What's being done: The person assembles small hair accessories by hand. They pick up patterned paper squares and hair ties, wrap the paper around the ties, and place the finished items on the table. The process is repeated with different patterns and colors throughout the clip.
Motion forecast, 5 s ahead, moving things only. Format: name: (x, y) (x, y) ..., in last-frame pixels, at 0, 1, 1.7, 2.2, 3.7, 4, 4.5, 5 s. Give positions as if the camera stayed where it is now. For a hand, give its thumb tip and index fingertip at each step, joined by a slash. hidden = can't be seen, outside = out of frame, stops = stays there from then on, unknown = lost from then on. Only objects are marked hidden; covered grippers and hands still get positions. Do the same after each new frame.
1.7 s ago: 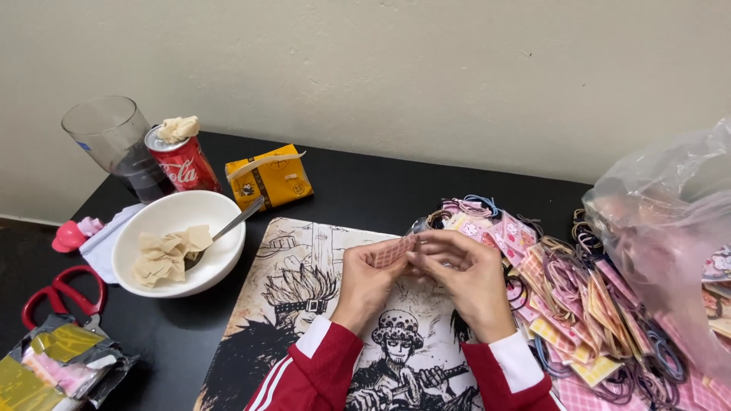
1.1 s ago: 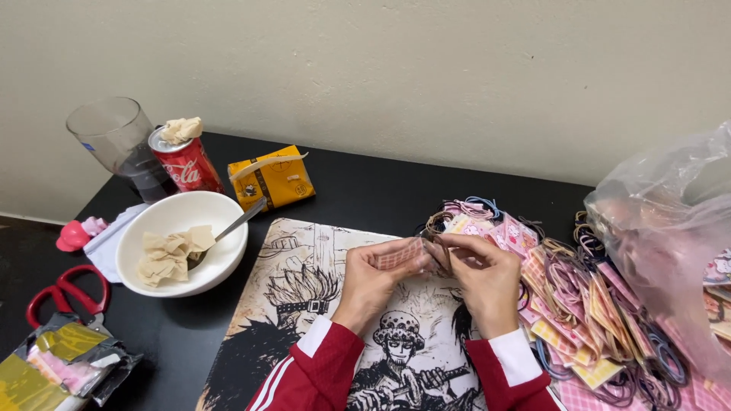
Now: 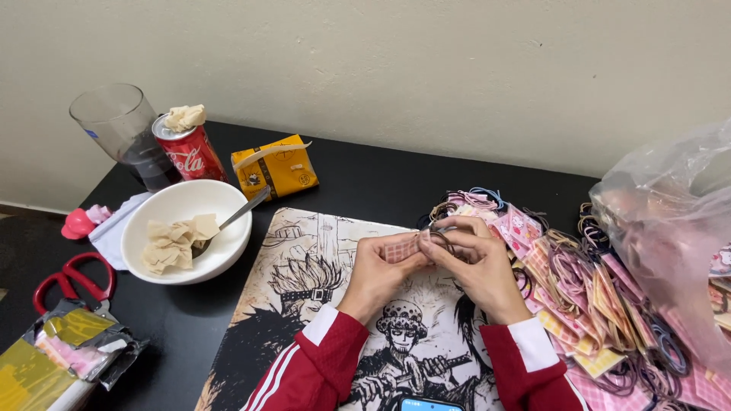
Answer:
pale pink checkered packet: (402, 248) (420, 240) (419, 237) (417, 233) (429, 252) (430, 248) (434, 253) (440, 248)
left hand: (442, 262)/(433, 236) (432, 242)/(429, 235) (423, 240)/(423, 234) (422, 228)/(424, 229) (423, 237)/(420, 227) (421, 237)/(416, 219) (425, 246)/(424, 223) (431, 255)/(424, 229)
right hand: (424, 249)/(426, 236) (430, 246)/(424, 241) (422, 251)/(416, 236) (415, 258)/(411, 242) (443, 240)/(461, 224) (447, 234)/(456, 224) (457, 222)/(454, 226) (458, 224)/(461, 220)

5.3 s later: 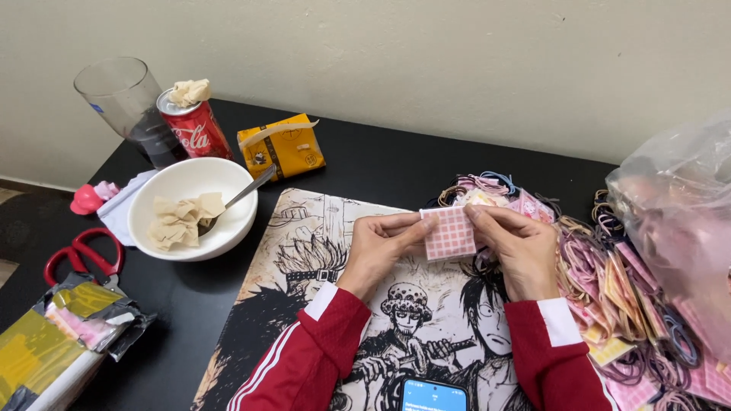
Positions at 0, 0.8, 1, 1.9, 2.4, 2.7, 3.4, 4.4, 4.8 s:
pale pink checkered packet: (448, 232) (442, 228) (436, 229) (583, 185) hidden hidden hidden hidden hidden
bright pink gingham cartoon packet: hidden hidden hidden (478, 224) (478, 224) (478, 224) (456, 228) (426, 218) (427, 213)
left hand: (433, 224)/(427, 213) (428, 215)/(423, 206) (429, 210)/(425, 201) (399, 198)/(413, 190) (406, 201)/(418, 196) (406, 202)/(419, 199) (410, 203)/(421, 203) (436, 224)/(429, 211) (439, 220)/(434, 205)
right hand: (466, 208)/(472, 203) (459, 212)/(463, 207) (455, 217)/(457, 210) (612, 191)/(617, 178) outside outside (448, 253)/(445, 224) (440, 217)/(441, 202) (436, 221)/(439, 205)

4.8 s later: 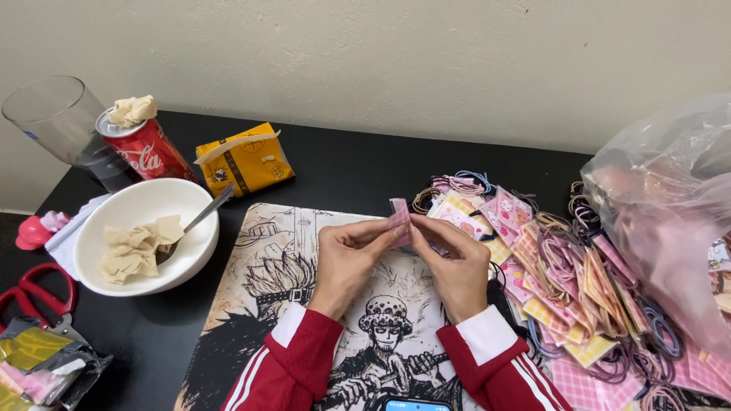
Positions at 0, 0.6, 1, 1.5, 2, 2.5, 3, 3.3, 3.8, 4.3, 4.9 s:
bright pink gingham cartoon packet: (400, 223) (404, 224) (407, 234) (402, 232) (401, 231) (397, 230) (390, 230) (384, 231) (386, 236) (381, 232) (380, 229)
black hair tie: hidden hidden hidden hidden hidden hidden hidden (462, 270) (464, 269) (406, 260) (412, 224)
left hand: (412, 230)/(406, 214) (412, 232)/(407, 214) (397, 234)/(398, 214) (390, 231)/(392, 212) (390, 232)/(390, 214) (403, 242)/(399, 216) (412, 234)/(408, 231) (401, 238)/(397, 229) (406, 244)/(399, 233) (417, 247)/(400, 212) (414, 230)/(408, 244)
right hand: (409, 231)/(411, 214) (415, 228)/(416, 216) (427, 223)/(430, 211) (429, 224)/(434, 211) (431, 225)/(434, 213) (431, 230)/(430, 216) (442, 232)/(437, 220) (480, 273)/(483, 273) (484, 275)/(486, 269) (417, 258)/(411, 236) (421, 235)/(428, 217)

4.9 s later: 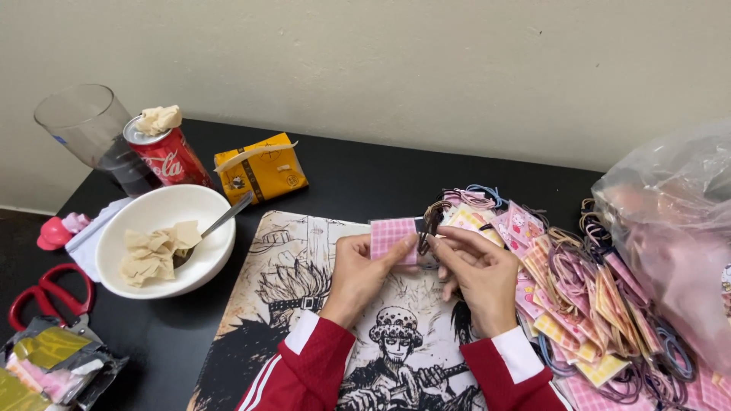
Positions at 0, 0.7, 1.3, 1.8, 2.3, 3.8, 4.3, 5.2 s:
bright pink gingham cartoon packet: (394, 241) (396, 245) (407, 248) (405, 250) (406, 246) (405, 246) (409, 247) (419, 242)
black hair tie: (425, 236) (417, 250) (434, 249) (436, 250) (438, 247) (443, 236) (442, 245) hidden
left hand: (429, 243)/(422, 256) (419, 252)/(415, 233) (424, 249)/(417, 226) (430, 255)/(420, 228) (432, 261)/(419, 230) (422, 246)/(412, 234) (418, 252)/(418, 237) (413, 242)/(414, 226)
right hand: (434, 248)/(441, 230) (425, 251)/(421, 241) (436, 243)/(440, 233) (427, 243)/(435, 239) (433, 240)/(439, 239) (431, 241)/(430, 240) (426, 249)/(421, 256) (422, 250)/(413, 253)

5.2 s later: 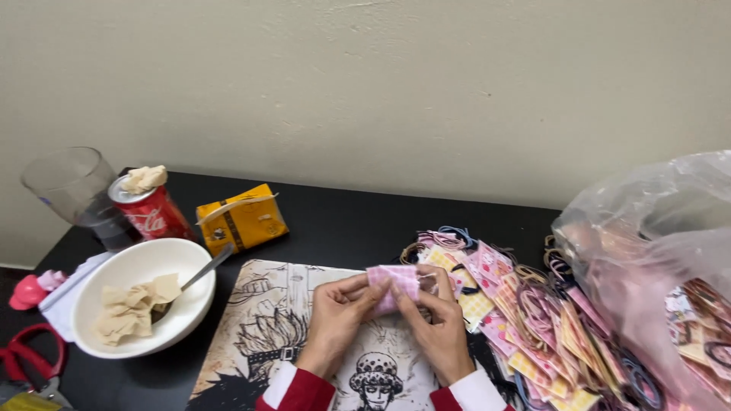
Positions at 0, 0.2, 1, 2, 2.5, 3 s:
left hand: (387, 287)/(388, 271) (387, 290)/(389, 275) (394, 295)/(391, 275) (403, 310)/(399, 282) (401, 307)/(402, 282) (399, 305)/(400, 284)
right hand: (396, 294)/(388, 297) (392, 299)/(386, 291) (420, 285)/(432, 262) (436, 278)/(432, 266) (429, 279)/(429, 268) (425, 282)/(427, 268)

